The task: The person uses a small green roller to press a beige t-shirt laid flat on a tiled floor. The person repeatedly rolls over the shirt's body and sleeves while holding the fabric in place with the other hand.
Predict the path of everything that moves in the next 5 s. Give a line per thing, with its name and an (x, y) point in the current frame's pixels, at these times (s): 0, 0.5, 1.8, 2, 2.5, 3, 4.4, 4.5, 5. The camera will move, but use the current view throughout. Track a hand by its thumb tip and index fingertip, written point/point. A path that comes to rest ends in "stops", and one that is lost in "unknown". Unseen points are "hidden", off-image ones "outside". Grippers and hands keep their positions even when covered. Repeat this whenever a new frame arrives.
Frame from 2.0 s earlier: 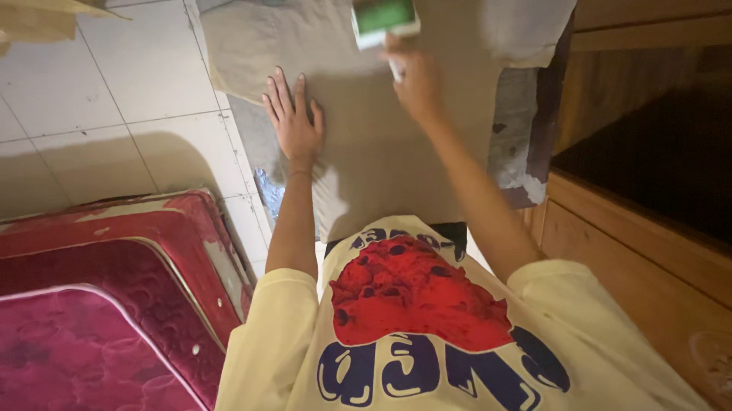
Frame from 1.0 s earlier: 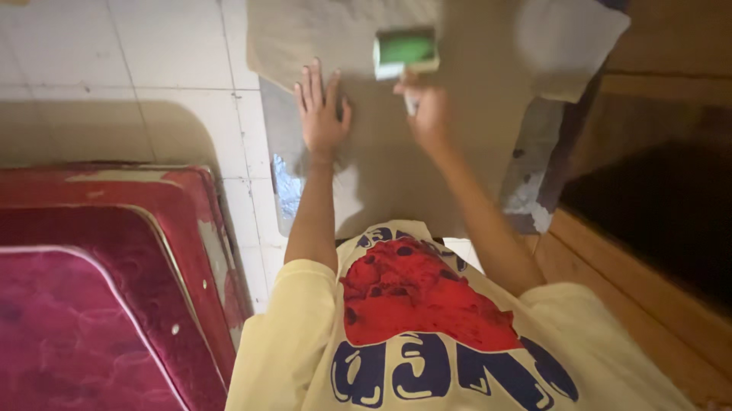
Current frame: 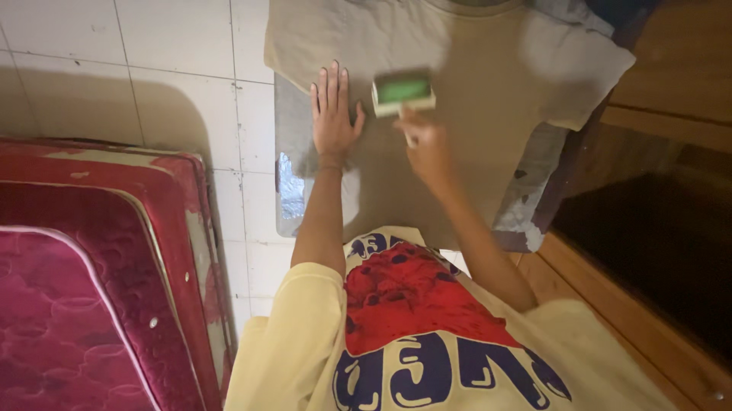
green lint roller with white handle: (404, 96) (390, 38) (406, 130) (403, 125) (373, 25) (416, 137) outside (437, 24) (442, 104)
left hand: (358, 104)/(340, 69) (353, 102)/(339, 69) (348, 106)/(340, 70) (348, 108)/(337, 70) (348, 105)/(339, 68) (352, 104)/(342, 69) (349, 110)/(340, 74) (351, 101)/(349, 65) (394, 26)/outside
right hand: (412, 139)/(394, 119) (401, 92)/(382, 73) (423, 180)/(406, 162) (419, 173)/(401, 156) (395, 67)/(374, 51) (427, 183)/(415, 168) (449, 52)/(427, 29) (448, 73)/(427, 51) (438, 160)/(428, 135)

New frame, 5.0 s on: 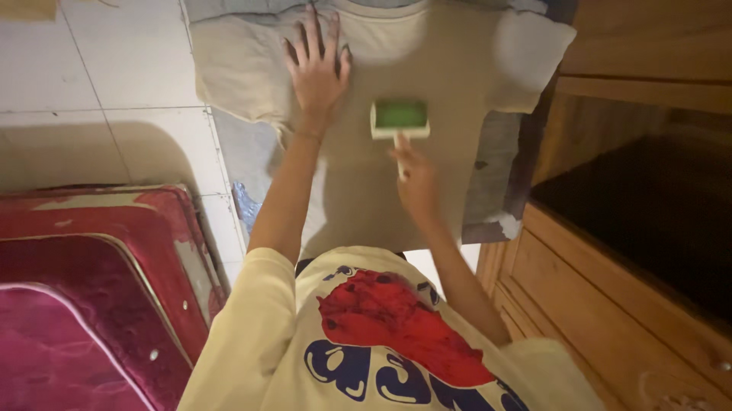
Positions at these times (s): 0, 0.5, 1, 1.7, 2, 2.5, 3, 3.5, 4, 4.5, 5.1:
green lint roller with white handle: (400, 120) (406, 55) (419, 126) (416, 132) (411, 153) (468, 49) (411, 189) (489, 69) (462, 163) (456, 170) (447, 208)
left hand: (346, 51)/(332, 15) (343, 39)/(326, 5) (338, 45)/(320, 16) (385, 48)/(369, 9) (383, 49)/(368, 8) (404, 81)/(368, 10) (399, 84)/(364, 10) (417, 154)/(422, 108) (404, 197)/(413, 166) (404, 220)/(410, 170) (388, 200)/(399, 170)
right hand: (404, 174)/(390, 152) (414, 109)/(400, 92) (414, 175)/(407, 151) (413, 177)/(405, 157) (408, 194)/(401, 169) (466, 82)/(456, 55) (408, 224)/(402, 204) (488, 77)/(480, 62) (459, 201)/(452, 185) (453, 201)/(447, 187) (448, 253)/(439, 233)

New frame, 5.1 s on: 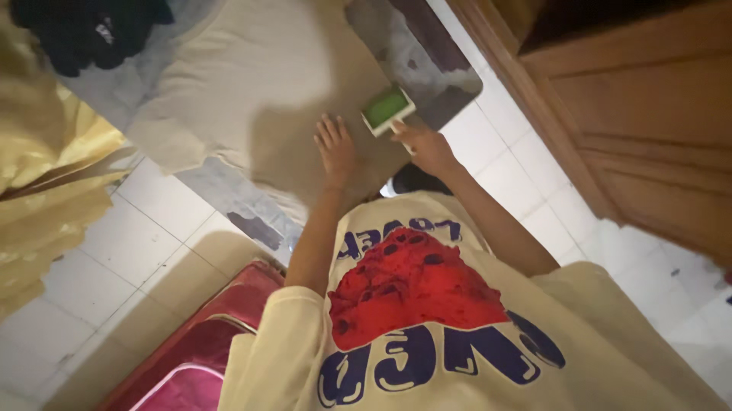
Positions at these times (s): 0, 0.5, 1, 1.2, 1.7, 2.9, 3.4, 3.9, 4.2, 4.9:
green lint roller with white handle: (389, 112) (381, 87) (403, 107) (400, 65) (423, 99) (397, 129) (433, 104) (384, 154) (426, 93) (400, 122)
left hand: (352, 143)/(334, 110) (364, 159)/(337, 111) (370, 150)/(355, 114) (369, 152)/(352, 118) (351, 172)/(320, 155) (353, 178)/(321, 160) (355, 180)/(323, 159) (349, 172)/(334, 160) (344, 176)/(338, 173) (340, 179)/(338, 171)
right hand: (419, 152)/(398, 140) (397, 123)/(380, 110) (417, 140)/(403, 129) (415, 93)/(399, 84) (434, 129)/(422, 117) (413, 124)/(407, 120) (454, 92)/(449, 89) (397, 151)/(392, 147) (433, 117)/(417, 108) (387, 150)/(390, 152)

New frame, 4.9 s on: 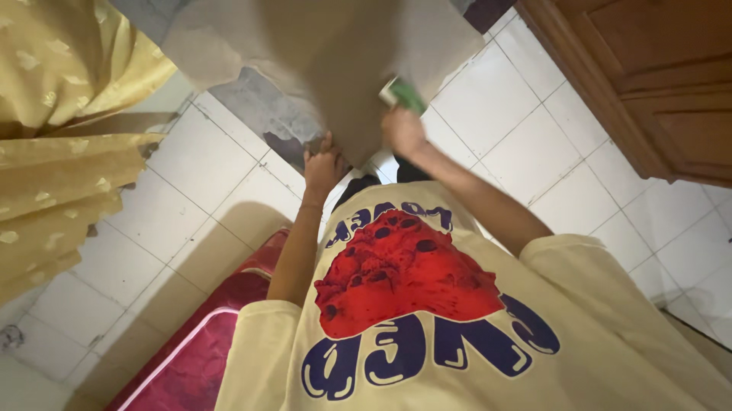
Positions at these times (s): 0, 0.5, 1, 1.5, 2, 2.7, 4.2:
green lint roller with white handle: (403, 97) (395, 99) (420, 42) (402, 111) (441, 60) (457, 14) (450, 64)
left hand: (342, 157)/(340, 149) (337, 156)/(338, 141) (335, 161)/(337, 143) (337, 158)/(332, 136) (349, 156)/(340, 138) (368, 156)/(361, 135) (373, 134)/(368, 119)
right hand: (389, 127)/(393, 129) (392, 133)/(385, 122) (416, 79)/(409, 75) (399, 152)/(395, 143) (450, 100)/(439, 94) (460, 57)/(448, 49) (447, 95)/(441, 87)

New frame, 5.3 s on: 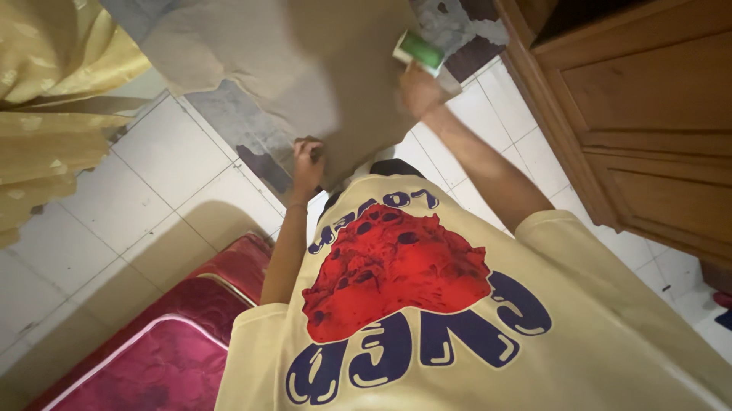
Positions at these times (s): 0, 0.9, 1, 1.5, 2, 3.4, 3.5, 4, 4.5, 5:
green lint roller with white handle: (419, 54) (400, 87) (377, 103) (450, 38) (334, 121) (421, 66) (397, 98) (390, 90) (364, 115) (388, 54)
left hand: (321, 157)/(320, 146) (323, 159)/(322, 147) (323, 159)/(321, 146) (323, 161)/(322, 149) (320, 150)/(317, 143) (339, 175)/(325, 148) (340, 175)/(325, 146) (341, 170)/(326, 145) (337, 170)/(333, 143) (319, 172)/(320, 148)
right hand: (408, 89)/(409, 81) (381, 122)/(388, 118) (373, 130)/(372, 125) (443, 61)/(441, 62) (343, 144)/(338, 140) (410, 96)/(410, 89) (389, 127)/(390, 125) (394, 84)/(394, 88) (365, 141)/(365, 140) (391, 88)/(387, 86)

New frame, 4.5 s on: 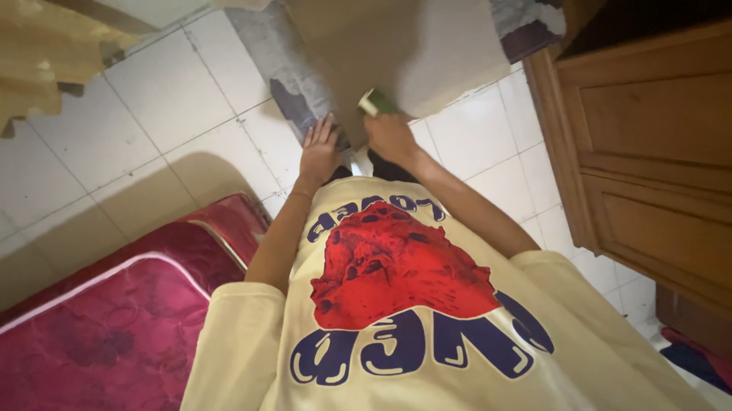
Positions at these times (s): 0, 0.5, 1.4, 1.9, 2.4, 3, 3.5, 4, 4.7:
green lint roller with white handle: (377, 105) (412, 46) (381, 57) (383, 143) (355, 50) (386, 143) (336, 30) (375, 113) (348, 40)
left hand: (338, 155)/(339, 128) (319, 155)/(325, 130) (323, 147)/(318, 126) (326, 147)/(319, 122) (328, 147)/(320, 118) (327, 147)/(323, 118) (336, 147)/(330, 118) (338, 136)/(324, 112) (336, 149)/(323, 109)
right hand: (374, 131)/(373, 130) (408, 82)/(404, 79) (386, 91)/(378, 93) (398, 181)/(383, 177) (368, 80)/(355, 83) (402, 175)/(387, 174) (368, 59)/(349, 54) (396, 149)/(381, 149) (368, 87)/(350, 79)

